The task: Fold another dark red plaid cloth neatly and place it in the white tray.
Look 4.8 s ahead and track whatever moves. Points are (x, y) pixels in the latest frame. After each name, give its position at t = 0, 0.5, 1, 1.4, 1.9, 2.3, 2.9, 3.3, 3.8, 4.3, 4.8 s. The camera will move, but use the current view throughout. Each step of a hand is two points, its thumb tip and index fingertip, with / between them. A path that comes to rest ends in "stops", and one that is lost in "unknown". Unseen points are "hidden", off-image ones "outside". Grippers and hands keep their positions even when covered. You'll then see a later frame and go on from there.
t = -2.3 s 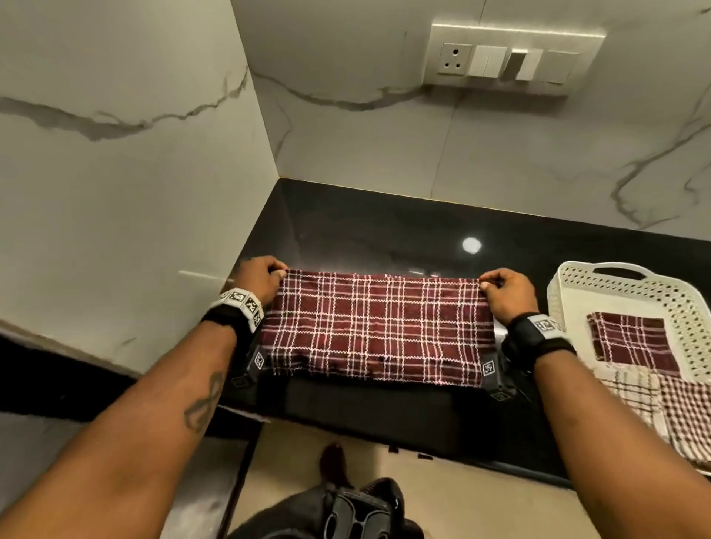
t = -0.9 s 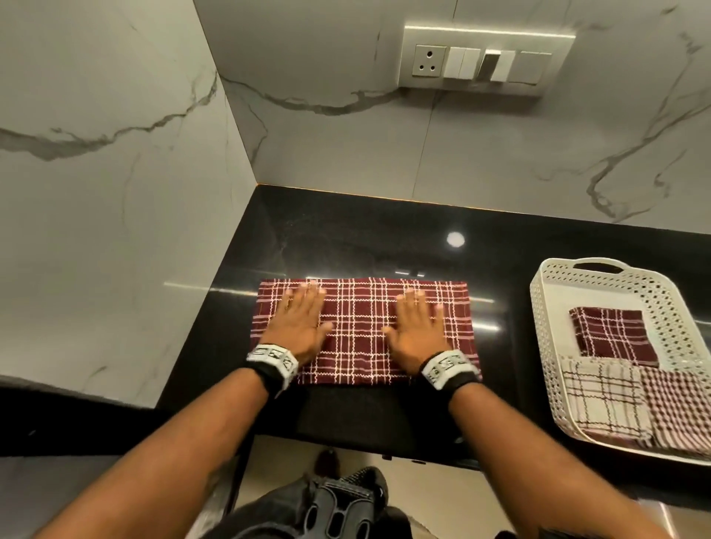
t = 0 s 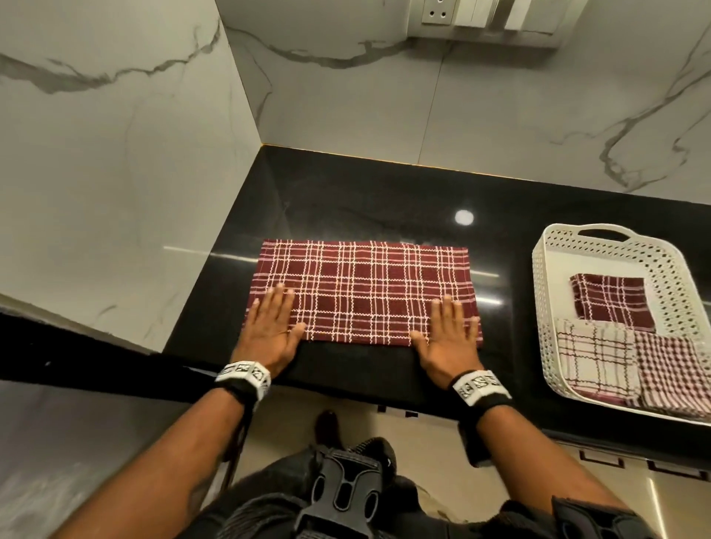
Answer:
dark red plaid cloth: (364, 291) (364, 291) (357, 267) (358, 257) (380, 295) (391, 332) (388, 307) stops
left hand: (301, 326)/(290, 292) (291, 292)/(289, 274) (310, 331)/(306, 333) (286, 335)/(296, 322) (306, 405)/(314, 376) (312, 431)/(327, 425) (343, 258)/(344, 256) (348, 250)/(348, 251) (365, 248)/(361, 230) (357, 297)/(362, 268) (362, 330)/(357, 293)
right hand: (413, 332)/(436, 301) (393, 301)/(413, 295) (353, 242)/(368, 220) (371, 306)/(375, 295) (414, 427)/(410, 396) (449, 440)/(440, 440) (446, 265)/(441, 263) (444, 266)/(438, 267) (431, 263)/(435, 249) (423, 310)/(442, 280) (420, 338)/(435, 300)

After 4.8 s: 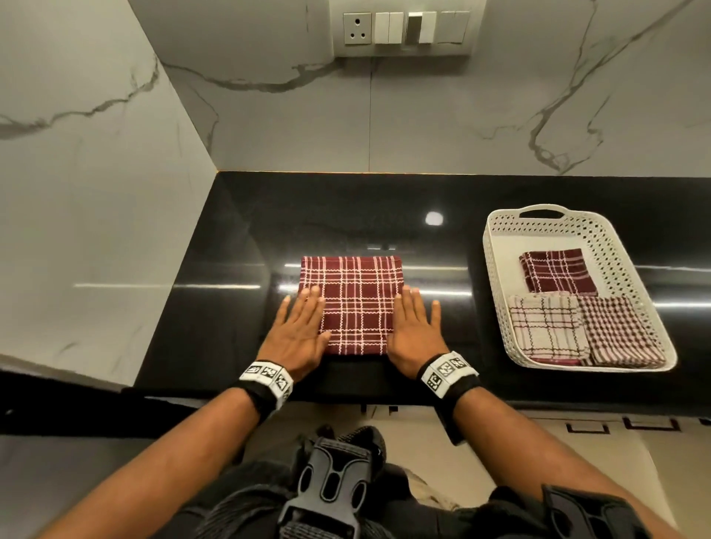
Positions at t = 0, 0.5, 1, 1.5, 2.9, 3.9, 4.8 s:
dark red plaid cloth: (353, 303) (356, 335) (359, 358) (356, 348) (359, 343) (333, 355) (334, 332)
left hand: (329, 333)/(321, 299) (327, 408)/(325, 357) (311, 373)/(298, 376) (308, 331)/(297, 339) (333, 355)/(324, 316) (310, 409)/(324, 371) (310, 326)/(300, 323)
right hand: (386, 332)/(396, 294) (387, 415)/(392, 352) (414, 365)/(406, 361) (410, 333)/(414, 345) (374, 362)/(398, 317) (359, 407)/(346, 365) (358, 325)/(368, 329)

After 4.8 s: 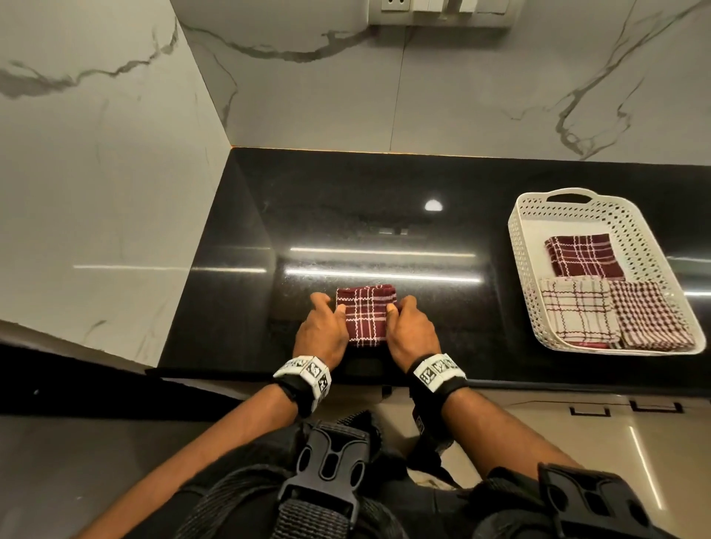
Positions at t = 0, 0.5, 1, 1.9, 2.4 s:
dark red plaid cloth: (366, 313) (364, 311) (372, 315) (598, 239) (593, 250)
left hand: (341, 306)/(330, 304) (361, 322)/(357, 289) (366, 312)/(358, 301) (586, 221)/(577, 219) (579, 240)/(565, 230)
right hand: (390, 306)/(398, 311) (363, 327)/(374, 291) (378, 313)/(390, 291) (617, 233)/(615, 229) (612, 240)/(615, 238)

